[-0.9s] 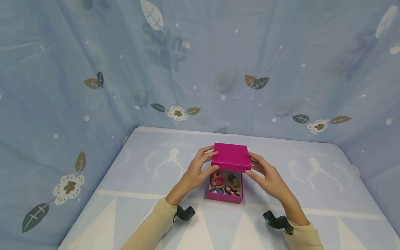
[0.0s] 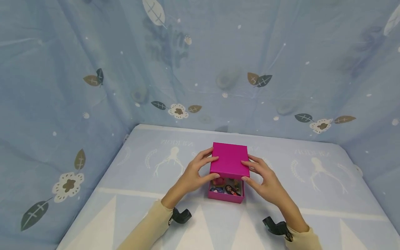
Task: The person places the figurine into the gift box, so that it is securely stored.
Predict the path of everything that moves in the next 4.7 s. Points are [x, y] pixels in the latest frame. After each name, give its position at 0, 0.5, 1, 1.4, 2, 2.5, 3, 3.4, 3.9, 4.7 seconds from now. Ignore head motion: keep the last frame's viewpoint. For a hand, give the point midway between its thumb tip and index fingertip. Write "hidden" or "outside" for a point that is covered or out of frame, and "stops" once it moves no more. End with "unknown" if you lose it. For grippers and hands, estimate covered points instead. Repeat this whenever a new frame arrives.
magenta gift box lid: [229, 160] [228, 168] [228, 172] [228, 173] [228, 176] [228, 177] stops
left hand: [216, 168] [215, 177] [213, 177] [213, 177] [214, 179] [214, 181] [214, 182] stops
right hand: [240, 172] [239, 180] [239, 182] [240, 181] [238, 184] [237, 186] [237, 186] stops

